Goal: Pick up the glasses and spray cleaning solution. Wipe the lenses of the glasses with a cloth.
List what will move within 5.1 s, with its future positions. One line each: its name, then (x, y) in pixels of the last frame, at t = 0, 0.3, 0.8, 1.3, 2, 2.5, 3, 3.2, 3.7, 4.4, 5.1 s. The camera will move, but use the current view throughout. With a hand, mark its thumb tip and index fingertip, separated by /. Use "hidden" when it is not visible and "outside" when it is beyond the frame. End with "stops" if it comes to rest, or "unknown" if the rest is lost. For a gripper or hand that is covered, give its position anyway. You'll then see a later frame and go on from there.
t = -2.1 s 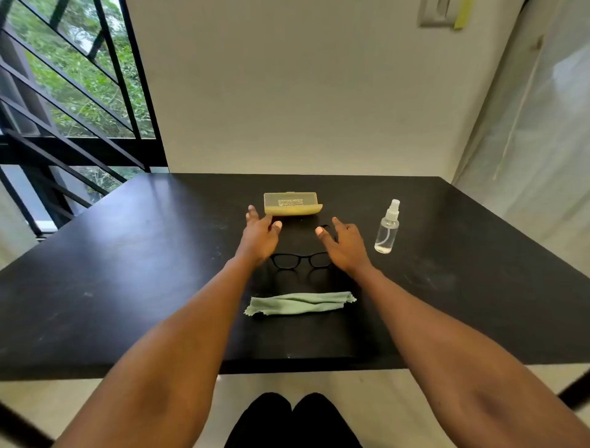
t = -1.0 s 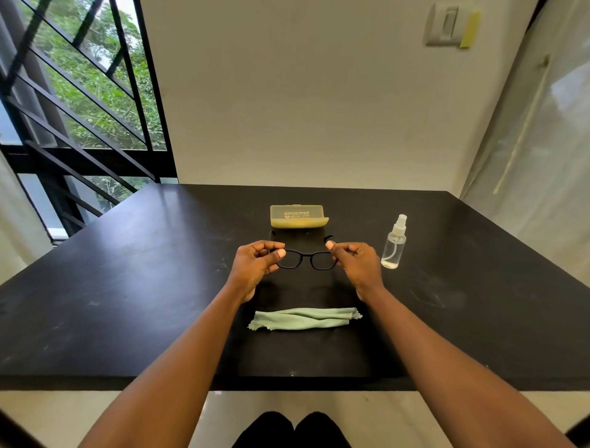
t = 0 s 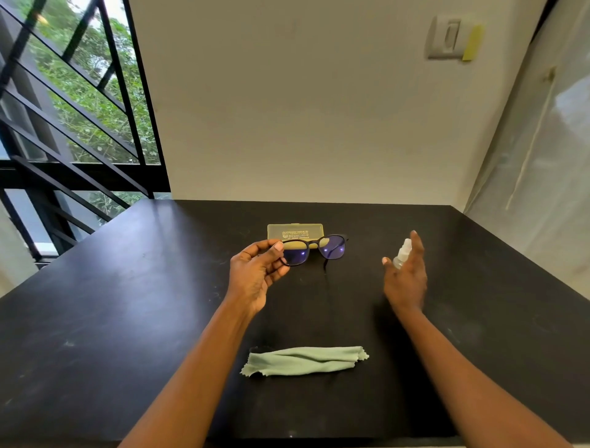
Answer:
black-framed glasses: (313, 246) (318, 242) (322, 241) (321, 238) (323, 234) (323, 233) (318, 232) (317, 232) (317, 232) (319, 232) (304, 236)
small clear spray bottle: (400, 261) (375, 273) (349, 283) (329, 267) (333, 259) (370, 258) (393, 268) (392, 267) (392, 273) stops
light green cleaning cloth: (305, 360) (305, 360) (305, 360) (305, 360) (305, 360) (305, 360) (305, 360) (305, 360) (305, 360) (303, 353) (313, 262)
left hand: (279, 246)/(281, 240) (284, 242)/(285, 237) (290, 241)/(289, 237) (290, 236)/(289, 235) (289, 233)/(288, 232) (286, 233)/(286, 232) (281, 234)/(281, 232) (281, 234)/(280, 232) (282, 232)/(280, 229) (283, 234)/(282, 232) (288, 233)/(290, 234)
right hand: (386, 258)/(415, 232) (369, 260)/(396, 240) (333, 273)/(356, 240) (319, 265)/(325, 230) (329, 257)/(335, 221) (359, 254)/(374, 224) (380, 269)/(396, 237) (378, 270)/(399, 236) (342, 277)/(347, 280) (318, 331)/(322, 328) (312, 231)/(312, 222)

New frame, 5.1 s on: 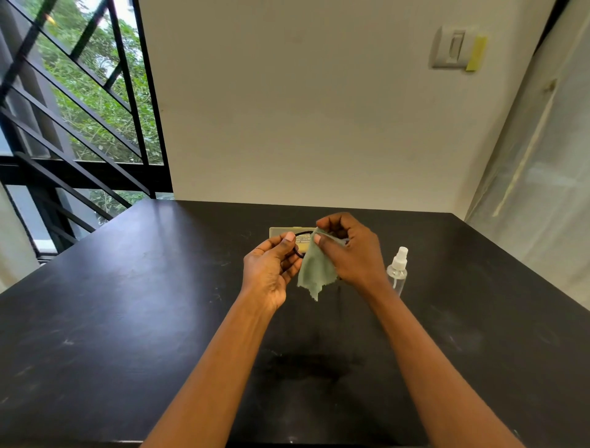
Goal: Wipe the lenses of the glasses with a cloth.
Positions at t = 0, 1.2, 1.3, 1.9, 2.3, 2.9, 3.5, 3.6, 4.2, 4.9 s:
black-framed glasses: (307, 239) (325, 241) (324, 241) (324, 244) (330, 245) (333, 250) (331, 251) stops
light green cleaning cloth: (316, 266) (301, 279) (303, 279) (300, 283) (305, 273) (309, 280) (306, 283) (303, 288) (302, 283) (301, 279)
left hand: (292, 236)/(294, 237) (285, 238)/(292, 237) (285, 240)/(292, 238) (285, 242)/(291, 240) (290, 243)/(296, 241) (291, 246)/(297, 246) (289, 247)/(295, 246) stops
right hand: (316, 235)/(317, 225) (317, 280)/(302, 249) (322, 279)/(310, 250) (319, 280)/(306, 252) (316, 276)/(307, 240) (321, 289)/(309, 255) (319, 284)/(312, 247) (321, 290)/(309, 253) (319, 290)/(308, 250) (316, 287)/(304, 248)

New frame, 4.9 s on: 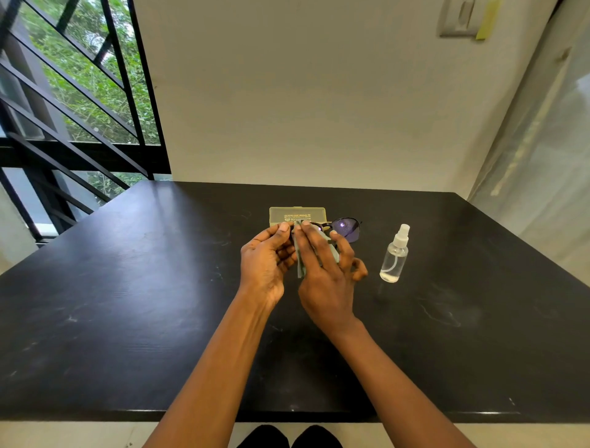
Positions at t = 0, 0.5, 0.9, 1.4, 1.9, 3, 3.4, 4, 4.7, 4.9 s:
black-framed glasses: (327, 226) (322, 224) (327, 224) (323, 225) (321, 226) (319, 227) (321, 227) (316, 231) stops
light green cleaning cloth: (301, 255) (312, 261) (320, 244) (303, 267) (300, 268) (334, 263) (345, 241) (353, 240) (356, 238) (341, 247)
left hand: (286, 226)/(293, 224) (282, 224)/(290, 222) (283, 224)/(291, 221) (281, 225)/(289, 222) (279, 225)/(287, 223) (275, 225)/(283, 221) (278, 224)/(287, 221) (273, 227)/(282, 224) stops
right hand: (316, 264)/(304, 225) (325, 271)/(323, 227) (308, 269)/(297, 227) (317, 280)/(315, 236) (314, 252)/(319, 232) (344, 231)/(347, 225) (330, 240)/(340, 217) (341, 249)/(339, 216) (347, 244)/(345, 215) (339, 255)/(331, 222)

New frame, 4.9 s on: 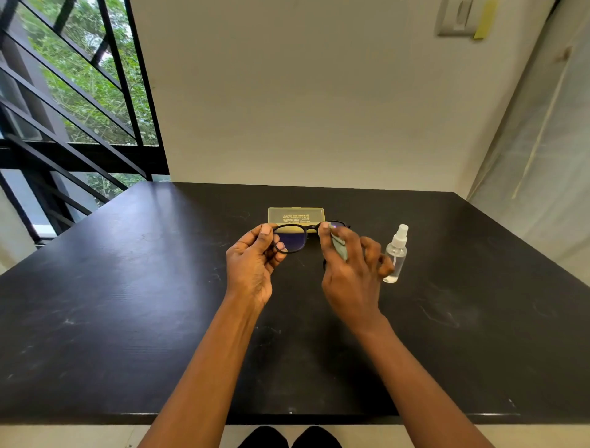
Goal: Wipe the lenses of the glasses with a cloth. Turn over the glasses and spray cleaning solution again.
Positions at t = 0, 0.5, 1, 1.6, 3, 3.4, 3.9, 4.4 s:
black-framed glasses: (312, 230) (312, 230) (309, 229) (308, 227) (304, 230) (304, 225) (299, 229) (305, 242)
light green cleaning cloth: (339, 248) (356, 240) (345, 256) (339, 238) (351, 253) (345, 260) (319, 308) (331, 317)
left hand: (267, 226)/(277, 223) (268, 227)/(277, 222) (264, 225)/(273, 221) (264, 224)/(273, 220) (260, 226)/(269, 222) (260, 221)/(268, 216) (256, 228)/(265, 223) (259, 235)/(270, 231)
right hand: (337, 256)/(329, 223) (349, 250)/(344, 217) (348, 266)/(335, 234) (339, 247)/(329, 212) (355, 260)/(340, 234) (353, 256)/(343, 241) (310, 304)/(307, 296) (352, 240)/(343, 250)

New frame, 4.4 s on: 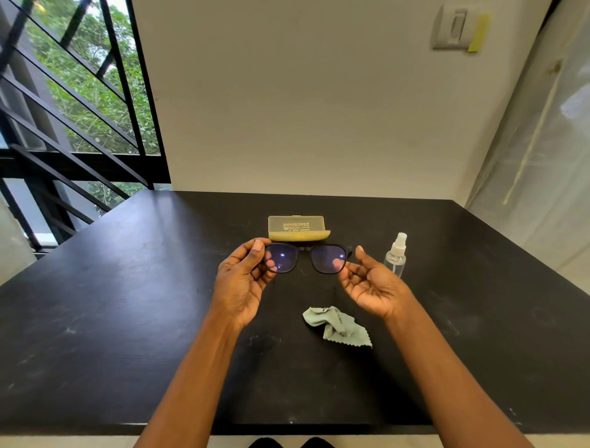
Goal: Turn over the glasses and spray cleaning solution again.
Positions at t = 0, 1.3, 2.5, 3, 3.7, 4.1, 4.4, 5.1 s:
black-framed glasses: (305, 251) (318, 274) (311, 267) (314, 261) (320, 254) (316, 254) stops
small clear spray bottle: (395, 260) (395, 260) (395, 260) (360, 265) (318, 278) (354, 268) (357, 272) (390, 263)
left hand: (260, 244)/(271, 240) (303, 272)/(304, 255) (276, 259)/(269, 249) (278, 259)/(271, 246) (289, 254)/(282, 238) (282, 251)/(274, 236) (281, 251)/(274, 237) (280, 255)/(272, 241)
right hand: (352, 249)/(343, 259) (307, 248)/(308, 245) (373, 259)/(400, 229) (348, 260)/(365, 222) (312, 284)/(311, 249) (345, 274)/(349, 239) (349, 278)/(354, 245) (377, 264)/(399, 231)

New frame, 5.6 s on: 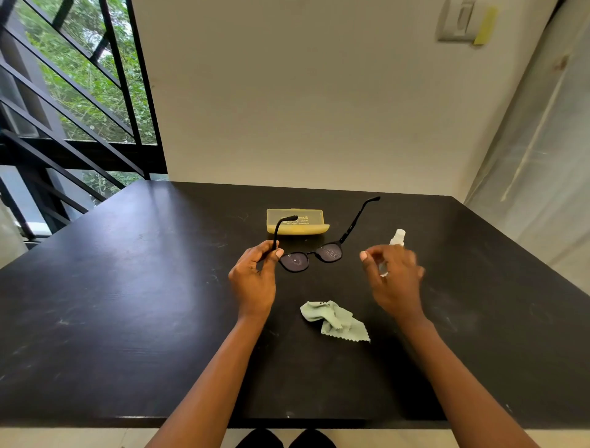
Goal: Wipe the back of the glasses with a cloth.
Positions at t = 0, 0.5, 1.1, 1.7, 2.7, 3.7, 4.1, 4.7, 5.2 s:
black-framed glasses: (312, 254) (312, 253) (316, 254) (325, 253) (326, 259) (327, 255) stops
light green cleaning cloth: (335, 320) (334, 320) (311, 289) (307, 269) (307, 271) (314, 268) (309, 261) (311, 264) (312, 269)
left hand: (278, 250)/(271, 237) (278, 250)/(272, 236) (285, 258)/(279, 242) (285, 258)/(282, 240) stops
right hand: (361, 252)/(367, 256) (315, 291)/(320, 298) (309, 247)/(309, 249) (303, 278)/(298, 255) (304, 277)/(310, 271) (309, 277)/(316, 264) (302, 275)/(297, 256) (308, 278)/(309, 256) (312, 276)/(315, 262)

